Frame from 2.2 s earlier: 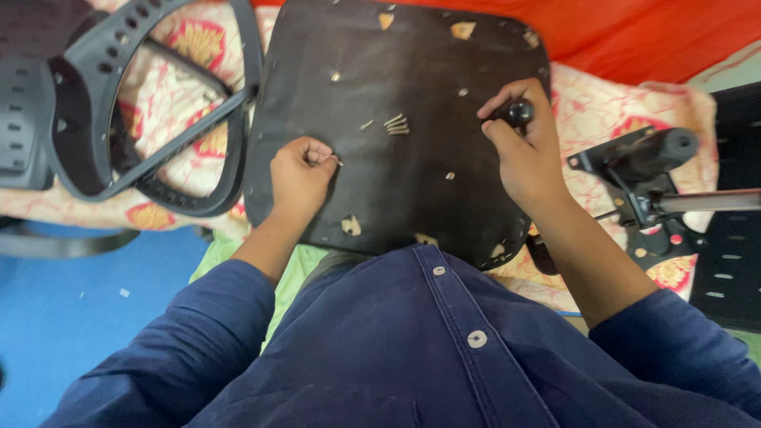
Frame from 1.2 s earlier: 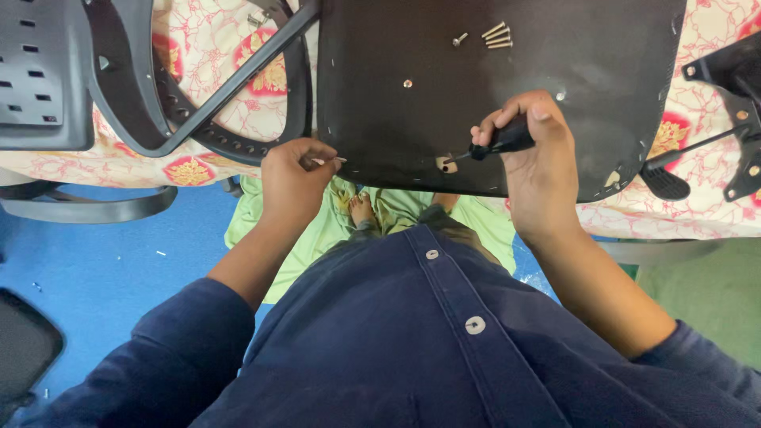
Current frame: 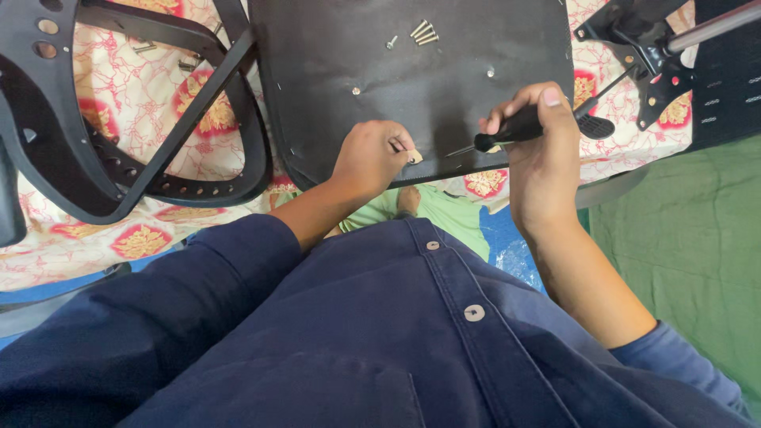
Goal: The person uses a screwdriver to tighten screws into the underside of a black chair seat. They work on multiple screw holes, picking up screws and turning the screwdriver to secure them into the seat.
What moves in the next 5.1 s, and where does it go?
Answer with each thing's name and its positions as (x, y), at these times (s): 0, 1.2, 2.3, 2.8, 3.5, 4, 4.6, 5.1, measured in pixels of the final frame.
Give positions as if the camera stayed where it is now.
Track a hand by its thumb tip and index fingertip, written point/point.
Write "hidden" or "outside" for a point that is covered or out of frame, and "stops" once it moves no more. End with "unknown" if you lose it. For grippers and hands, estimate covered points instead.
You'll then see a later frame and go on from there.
black-handled screwdriver: (501, 136) (446, 133) (452, 136) (465, 134) (473, 133) (479, 124) (480, 125) (469, 124)
small silver screw: (408, 156) (420, 161) (421, 167) (430, 162) (430, 162) (433, 158) stops
left hand: (414, 155)/(410, 151) (419, 168)/(424, 157) (420, 177)/(425, 158) (383, 175)/(373, 152) (392, 176)/(383, 150) (414, 197)/(432, 154) stops
right hand: (551, 93)/(518, 109) (472, 98)/(435, 98) (467, 97)/(456, 111) (495, 93)/(466, 97) (495, 77)/(483, 100) (502, 78)/(493, 89) (508, 70)/(497, 94) (487, 89)/(471, 99)

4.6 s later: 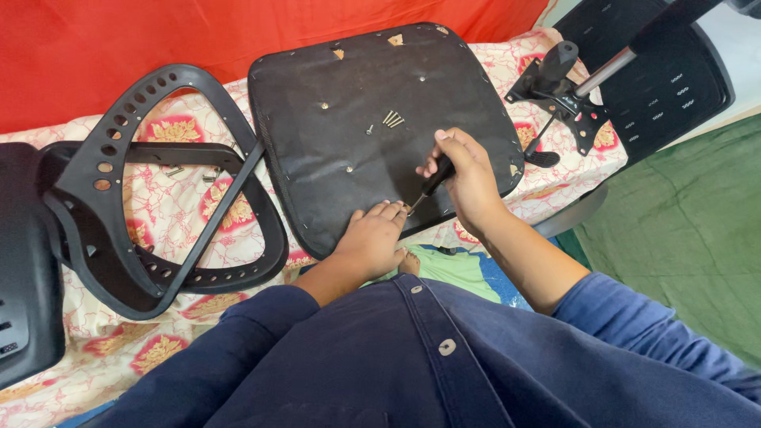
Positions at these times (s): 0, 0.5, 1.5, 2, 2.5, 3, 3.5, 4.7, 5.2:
black-handled screwdriver: (434, 180) (425, 182) (412, 193) (410, 198) (408, 202) (397, 181) (380, 193) (382, 203) (372, 211)
small silver screw: (408, 213) (408, 212) (406, 212) (407, 216) (391, 223) (372, 216) (371, 217) (375, 225) (376, 226)
left hand: (402, 251)/(403, 208) (401, 249)/(402, 209) (362, 261)/(354, 202) (357, 266)/(354, 204) (359, 260)/(338, 208) (366, 266)/(367, 219) (364, 265)/(368, 221) (374, 272)/(370, 225) (377, 274)/(373, 228)
right hand: (442, 134)/(440, 153) (431, 152)/(421, 162) (406, 149)/(417, 159) (400, 174)/(407, 181) (405, 170)/(404, 174) (411, 141)/(411, 149) (384, 156)/(382, 162) (381, 157)/(381, 165) (365, 176)/(358, 194)

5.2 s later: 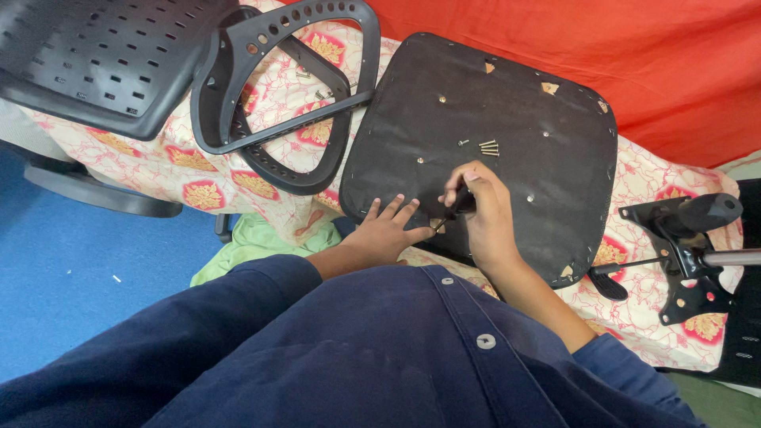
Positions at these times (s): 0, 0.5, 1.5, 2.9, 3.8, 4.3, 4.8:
black-handled screwdriver: (454, 210) (457, 213) (456, 199) (462, 198) (452, 195) (446, 197) (460, 198)
small silver screw: (438, 231) (440, 230) (435, 220) (436, 212) (435, 212) (444, 210) (445, 213)
left hand: (409, 270)/(433, 232) (408, 269)/(439, 223) (388, 219)/(388, 159) (390, 218)/(389, 156) (417, 250)/(428, 227) stops
right hand: (471, 177)/(453, 189) (459, 182)/(468, 192) (482, 162)/(449, 173) (493, 175)/(480, 181) (469, 168)/(455, 177) (453, 173)/(447, 182) (439, 176)/(454, 182)

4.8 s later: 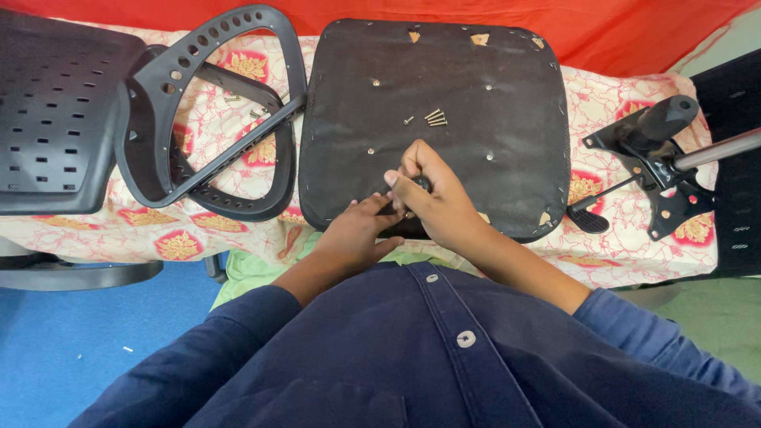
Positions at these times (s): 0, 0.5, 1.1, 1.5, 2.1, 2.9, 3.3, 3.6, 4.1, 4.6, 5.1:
black-handled screwdriver: (417, 190) (417, 189) (414, 191) (418, 183) (410, 189) (428, 190) (422, 197) (413, 183) (409, 195) (412, 190) (403, 197)
left hand: (402, 244)/(402, 213) (364, 211)/(345, 157) (367, 220)/(344, 158) (366, 222)/(343, 158) (366, 220)/(342, 156) (366, 220)/(342, 156) (367, 222)/(343, 157) (366, 222)/(342, 157) (364, 223)/(340, 158) stops
right hand: (389, 175)/(407, 176) (400, 180)/(409, 180) (408, 163)/(406, 172) (431, 145)/(407, 155) (404, 160)/(398, 173) (453, 162)/(434, 167) (429, 164)/(434, 175) (432, 152)/(405, 159) (379, 189)/(393, 193) (389, 177)/(406, 185) (392, 174)/(391, 184)

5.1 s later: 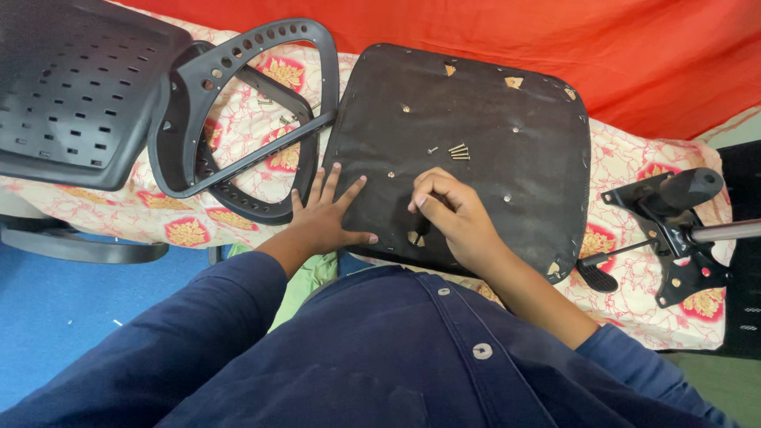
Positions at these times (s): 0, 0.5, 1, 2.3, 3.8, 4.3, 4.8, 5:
black-handled screwdriver: (424, 222) (429, 217) (432, 224) (438, 222) (449, 219) (455, 219) (451, 208) (439, 212)
small silver screw: (419, 243) (417, 243) (420, 244) (418, 235) (429, 231) (432, 231) (430, 232) (427, 235)
right hand: (418, 198)/(415, 208) (440, 181)/(423, 197) (414, 207)/(431, 214) (448, 189)/(458, 198) (457, 178)/(462, 193) (463, 194)/(469, 208) (467, 175)/(443, 180) (444, 183)/(432, 192)

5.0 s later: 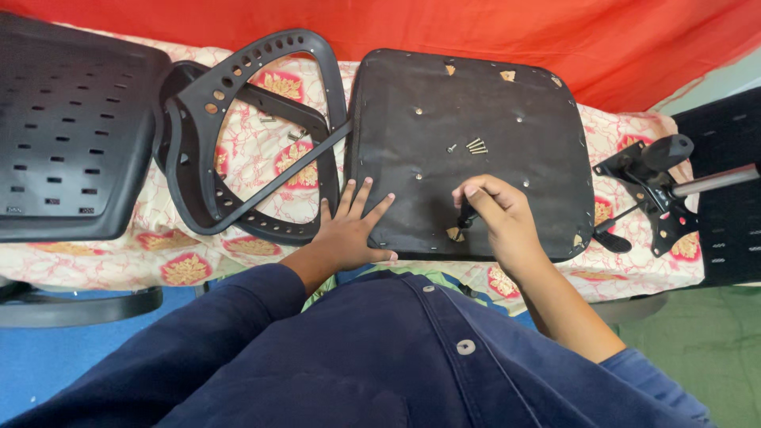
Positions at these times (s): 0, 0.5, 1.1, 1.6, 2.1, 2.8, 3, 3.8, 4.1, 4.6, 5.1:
black-handled screwdriver: (467, 215) (469, 222) (470, 228) (471, 228) (472, 229) (474, 226) (473, 227) (464, 228) (471, 228) (469, 224) (491, 209)
small silver screw: (458, 239) (453, 242) (447, 247) (446, 248) (447, 245) (453, 243) (453, 242) (453, 248) (456, 246) (456, 240) (442, 221)
left hand: (394, 263)/(391, 196) (391, 263)/(388, 198) (391, 261)/(383, 198) (418, 275)/(439, 262) (427, 275)/(445, 243) (432, 283)/(444, 237) (435, 279)/(440, 235) (434, 278)/(441, 237) (430, 278)/(441, 238) (426, 278)/(439, 236) (416, 275)/(429, 226)
right hand: (470, 188)/(457, 197) (473, 192)/(478, 194) (478, 204)/(480, 202) (483, 199)/(487, 198) (482, 204)/(487, 204) (482, 203)/(486, 202) (480, 202)/(486, 202) (461, 202)/(461, 212) (468, 207)/(469, 217) (473, 203)/(473, 211) (527, 186)/(521, 195)

